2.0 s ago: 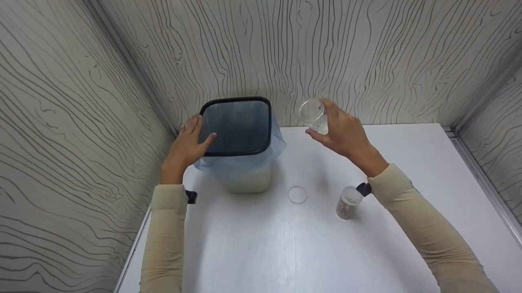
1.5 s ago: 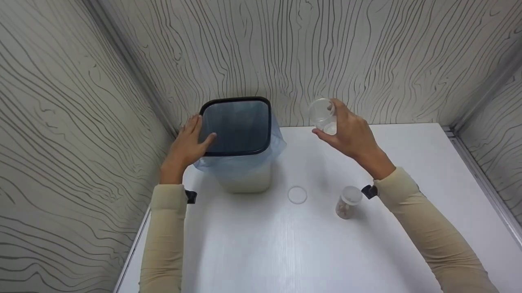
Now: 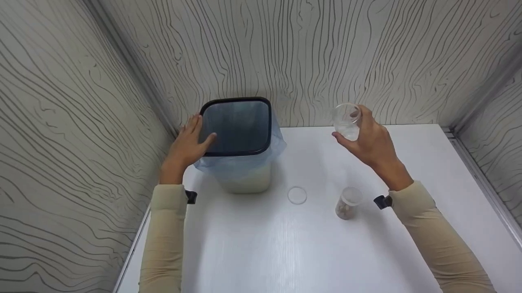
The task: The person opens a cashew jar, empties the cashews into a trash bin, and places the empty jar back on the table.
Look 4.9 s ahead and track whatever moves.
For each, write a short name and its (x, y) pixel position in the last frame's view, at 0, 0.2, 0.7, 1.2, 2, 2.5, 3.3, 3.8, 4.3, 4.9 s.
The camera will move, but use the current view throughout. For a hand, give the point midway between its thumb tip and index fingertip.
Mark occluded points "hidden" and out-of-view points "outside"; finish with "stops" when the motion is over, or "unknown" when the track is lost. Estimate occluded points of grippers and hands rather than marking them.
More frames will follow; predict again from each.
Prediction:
large empty clear plastic jar: (346, 121) (350, 122) (358, 127) (363, 133) (369, 143) (371, 147) (374, 154) (375, 158) (377, 161) (380, 166)
right hand: (351, 129) (354, 130) (362, 134) (367, 139) (374, 148) (375, 153) (379, 159) (380, 163) (382, 166) (385, 170)

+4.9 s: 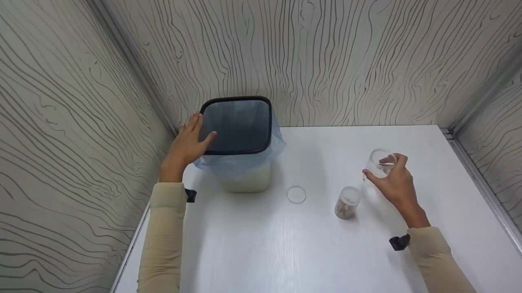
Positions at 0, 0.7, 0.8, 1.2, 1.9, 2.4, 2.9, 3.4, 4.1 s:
large empty clear plastic jar: (379, 166) (381, 172) (382, 174) (384, 177) (387, 181) (388, 183) stops
right hand: (384, 170) (388, 176) (388, 177) (390, 180) (392, 184) (393, 186) stops

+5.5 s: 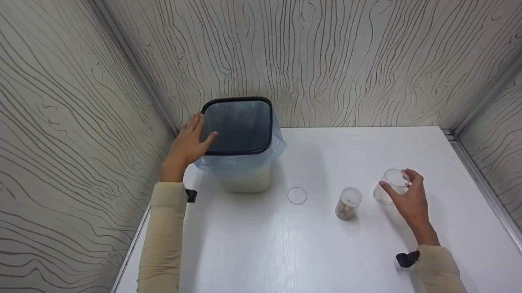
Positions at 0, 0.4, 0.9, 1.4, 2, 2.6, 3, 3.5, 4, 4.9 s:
left hand: (215, 131) (214, 131) (215, 130) (222, 128) (232, 128) (246, 129) (256, 131) (274, 138) (293, 147) (316, 162)
right hand: (401, 183) (403, 180) (403, 180) (400, 181) (391, 182) (383, 187) (375, 192) (368, 198) (360, 202) (350, 207)

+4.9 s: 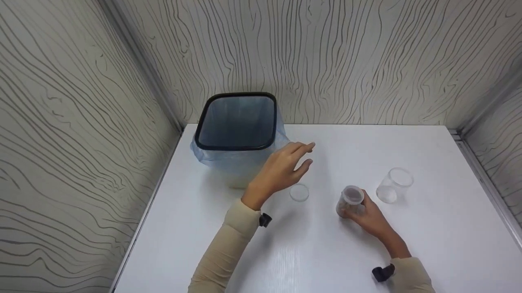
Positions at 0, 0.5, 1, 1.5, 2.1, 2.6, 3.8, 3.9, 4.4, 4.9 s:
small clear jar of cashews: (348, 203) (347, 203) (343, 200) (341, 194) (337, 189) (334, 190) (327, 194) (327, 194) (326, 193) (328, 187)
translucent lid of the small jar: (352, 194) (349, 194) (343, 189) (335, 185) (328, 181) (326, 183) (317, 186) (317, 186) (316, 186) (318, 179)
left hand: (319, 160) (322, 163) (326, 168) (334, 176) (339, 180) (339, 186) (329, 190) (327, 190) (328, 188) (330, 178)
right hand: (352, 205) (348, 205) (344, 201) (337, 197) (332, 194) (330, 195) (319, 200) (319, 200) (318, 198) (323, 192)

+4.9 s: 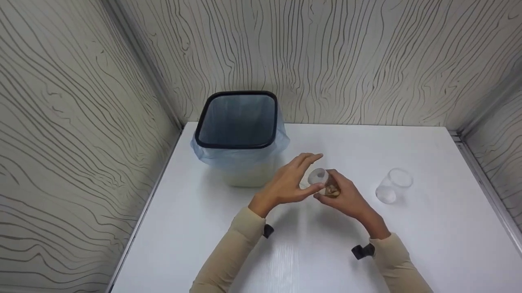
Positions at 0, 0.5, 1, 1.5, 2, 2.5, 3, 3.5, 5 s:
left hand: (330, 178) (324, 187) (324, 186) (324, 185) (323, 181) (323, 177) (319, 186) (321, 187) (322, 182)

